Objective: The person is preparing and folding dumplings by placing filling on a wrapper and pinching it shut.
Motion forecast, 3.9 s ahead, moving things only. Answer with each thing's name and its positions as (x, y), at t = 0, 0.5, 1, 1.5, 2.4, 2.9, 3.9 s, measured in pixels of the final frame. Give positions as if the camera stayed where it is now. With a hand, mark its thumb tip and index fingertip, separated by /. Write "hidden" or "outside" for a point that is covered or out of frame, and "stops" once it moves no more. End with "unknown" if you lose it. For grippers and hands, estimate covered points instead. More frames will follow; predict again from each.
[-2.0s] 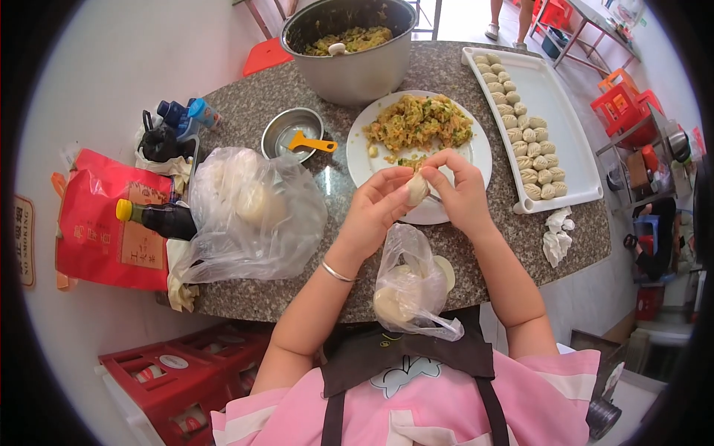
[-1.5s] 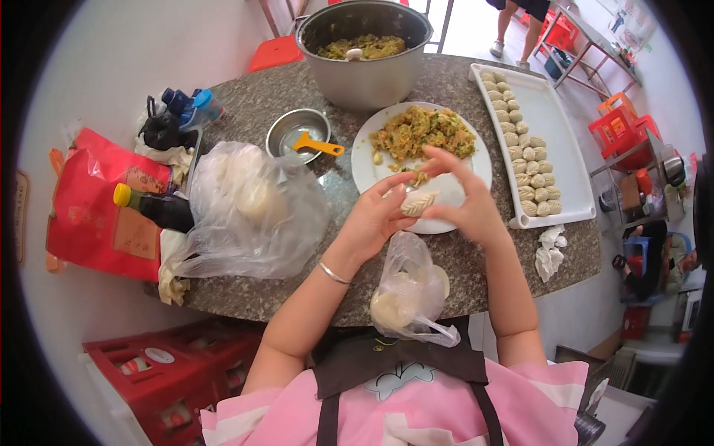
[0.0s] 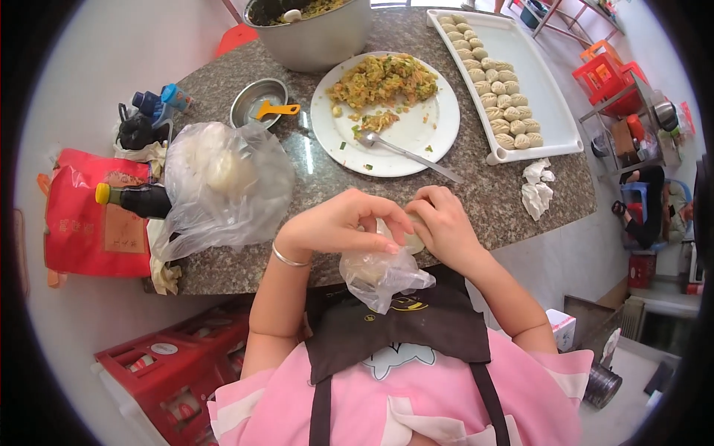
dumpling wrapper / dumpling: (413, 241) (411, 235) (411, 161) (352, 177) (329, 193) (330, 197) (342, 182)
metal spoon: (408, 155) (408, 155) (408, 155) (403, 149) (419, 107) (416, 107) (394, 172)
left hand: (393, 252)/(406, 234) (391, 241)/(393, 229) (388, 208)/(400, 207) (352, 176)/(370, 168) (333, 188)/(343, 176) (329, 198)/(342, 179) (328, 173)/(352, 159)
right hand: (414, 226)/(412, 207) (412, 215)/(414, 208) (432, 169)/(434, 164) (446, 164)/(449, 139) (443, 136)/(434, 122) (439, 136)/(430, 122) (430, 196)/(419, 180)

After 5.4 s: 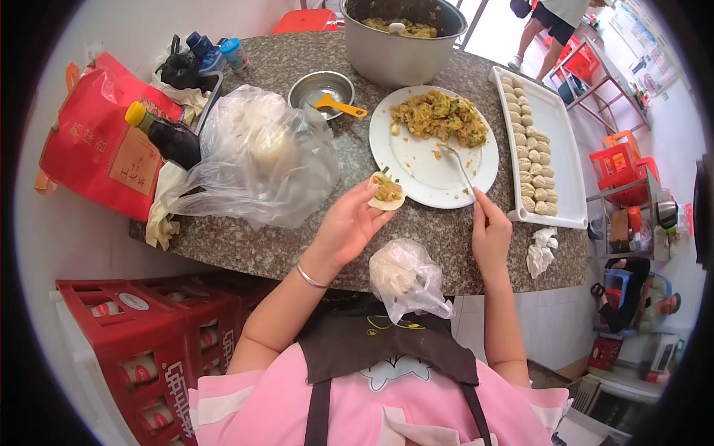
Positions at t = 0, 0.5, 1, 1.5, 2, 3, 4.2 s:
dumpling wrapper / dumpling: (386, 192) (386, 193) (382, 187) (387, 185) (408, 165) (425, 150) (428, 166)
metal spoon: (462, 171) (439, 173) (412, 193) (426, 195) (460, 172) hidden (449, 140)
left hand: (371, 187)/(387, 178) (370, 187)/(385, 177) (361, 180)/(382, 173) (367, 173)/(390, 169) (390, 151)/(409, 144) (414, 159)/(418, 144) (423, 168)/(424, 157)
right hand: (475, 208)/(474, 193) (462, 201)/(458, 187) (436, 225)/(432, 207) (451, 230)/(441, 214) (479, 199)/(478, 187) (438, 151)/(432, 148) (437, 164)/(436, 163)

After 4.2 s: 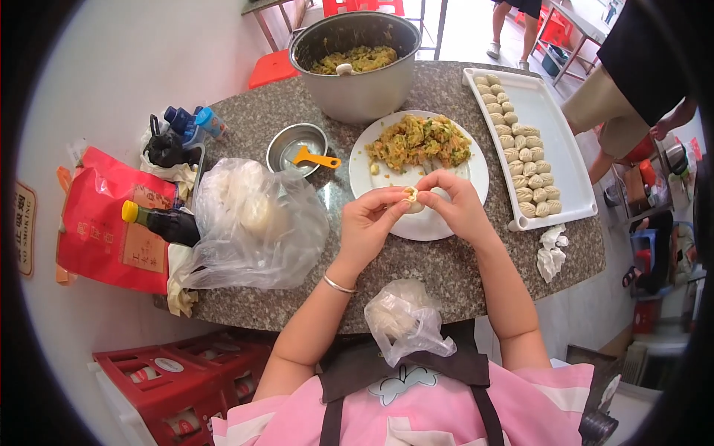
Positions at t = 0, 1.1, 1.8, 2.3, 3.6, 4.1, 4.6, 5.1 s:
dumpling wrapper / dumpling: (412, 200) (418, 200) (418, 204) (419, 207) (411, 207) (412, 208) (422, 204) (538, 120)
left hand: (406, 204)/(405, 192) (405, 203)/(407, 193) (407, 206)/(408, 196) (406, 205)/(407, 194) (403, 201)/(404, 197) (402, 201)/(410, 191) (402, 193)/(416, 179) (397, 190)/(405, 175)
right hand: (421, 195)/(420, 194) (423, 195)/(425, 192) (421, 198)/(422, 194) (421, 195)/(422, 193) (418, 196)/(420, 195) (417, 197)/(423, 196) (429, 213)/(427, 175) (533, 116)/(537, 109)

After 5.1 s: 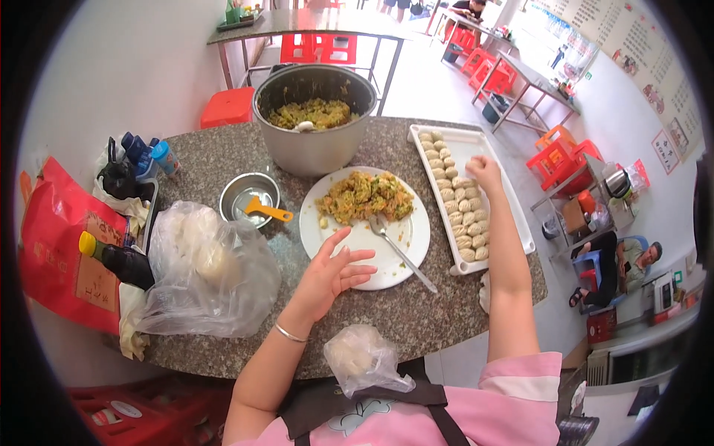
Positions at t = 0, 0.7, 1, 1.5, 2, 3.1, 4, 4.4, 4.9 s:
small clear plastic bag of wrappers: (364, 359) (364, 359) (369, 362) (372, 363) (359, 361) (348, 345) (355, 350) stops
left hand: (342, 245)/(347, 230) (322, 286)/(336, 263) (338, 354)/(339, 332) (367, 376)/(367, 362) (319, 360)/(315, 358) (346, 378)/(331, 329) (371, 355)/(343, 330) (366, 353)/(340, 328) (349, 358)/(337, 327)
right hand: (466, 166)/(471, 158) (462, 235)/(455, 226) (409, 318)/(404, 294) (423, 311)/(422, 309) (383, 339)/(373, 334) (372, 336)/(362, 316) (357, 346)/(369, 332) (350, 366)/(360, 339) (361, 361)/(359, 333)

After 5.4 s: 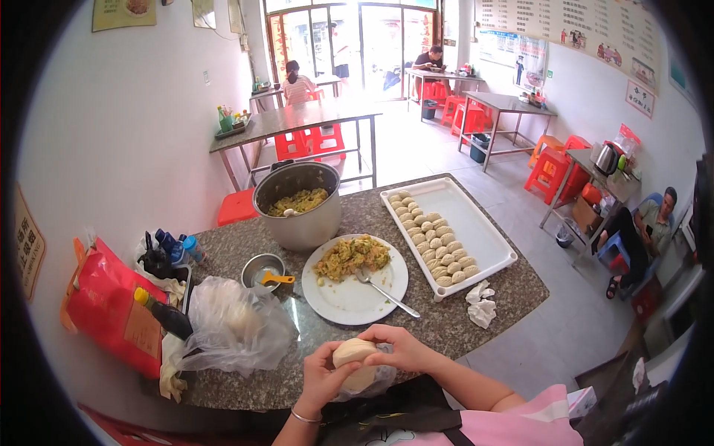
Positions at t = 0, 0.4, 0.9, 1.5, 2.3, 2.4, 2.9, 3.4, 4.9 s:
stack of round dumpling wrappers: (354, 352) (359, 346) (355, 342) (353, 343) (355, 342) (351, 336) (339, 307) (321, 303) (253, 291)
orange pastry brush: (277, 279) (277, 279) (277, 279) (277, 279) (277, 279) (277, 279) (277, 279) (277, 279) (279, 261)
left hand: (360, 366)/(350, 345) (363, 361)/(353, 342) (358, 356)/(347, 339) (359, 359)/(350, 340) (360, 354)/(351, 335) (348, 342)/(341, 327) (346, 307)/(343, 294) (328, 301)/(326, 291) (254, 286)/(252, 285)
right hand: (364, 360)/(360, 341) (367, 354)/(364, 334) (358, 351)/(357, 333) (355, 348)/(352, 330) (355, 344)/(355, 327) (355, 336)/(356, 321) (343, 298)/(343, 286) (324, 289)/(328, 280) (287, 257)/(289, 253)

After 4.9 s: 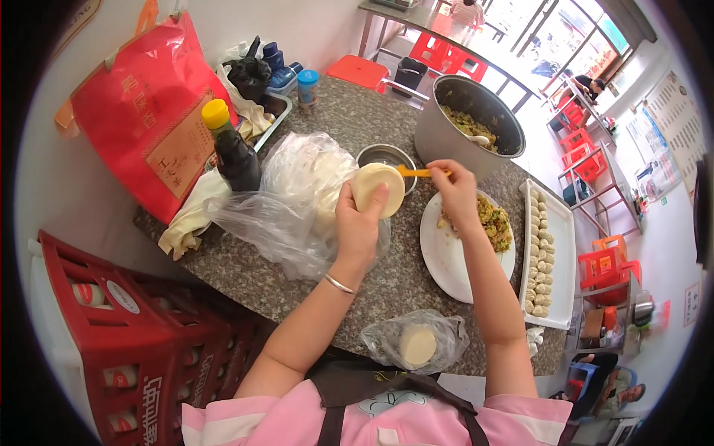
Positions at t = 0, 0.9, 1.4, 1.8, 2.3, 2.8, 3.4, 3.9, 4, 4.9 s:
metal spoon: (483, 278) (483, 278) (483, 278) (483, 278) (483, 278) (483, 278) (479, 267) (499, 243) (495, 249) (450, 305)
stack of round dumpling wrappers: (377, 190) (399, 197) (405, 212) (424, 235) (420, 342) stops
orange pastry brush: (416, 172) (451, 218) (424, 170) (407, 185) stops
round dumpling wrapper: hidden hidden hidden hidden hidden (424, 340) (421, 299) (392, 289) (388, 288) (439, 293)
left hand: (382, 184)/(373, 178) (405, 199)/(396, 177) (415, 214)/(409, 196) (428, 234)/(430, 215) (417, 341)/(425, 317) (411, 345)/(422, 329) (412, 292)/(421, 285) (386, 278)/(395, 271) (381, 280)/(392, 272) (430, 273)/(447, 278)
right hand: (427, 173)/(428, 169) (493, 204)/(484, 219) (460, 174)/(453, 176) (481, 250)/(478, 237) (464, 345)/(463, 333) (434, 332)/(437, 325) (485, 293)/(496, 275) (503, 264)/(502, 251) (498, 277)/(499, 262) (459, 333)/(461, 318)

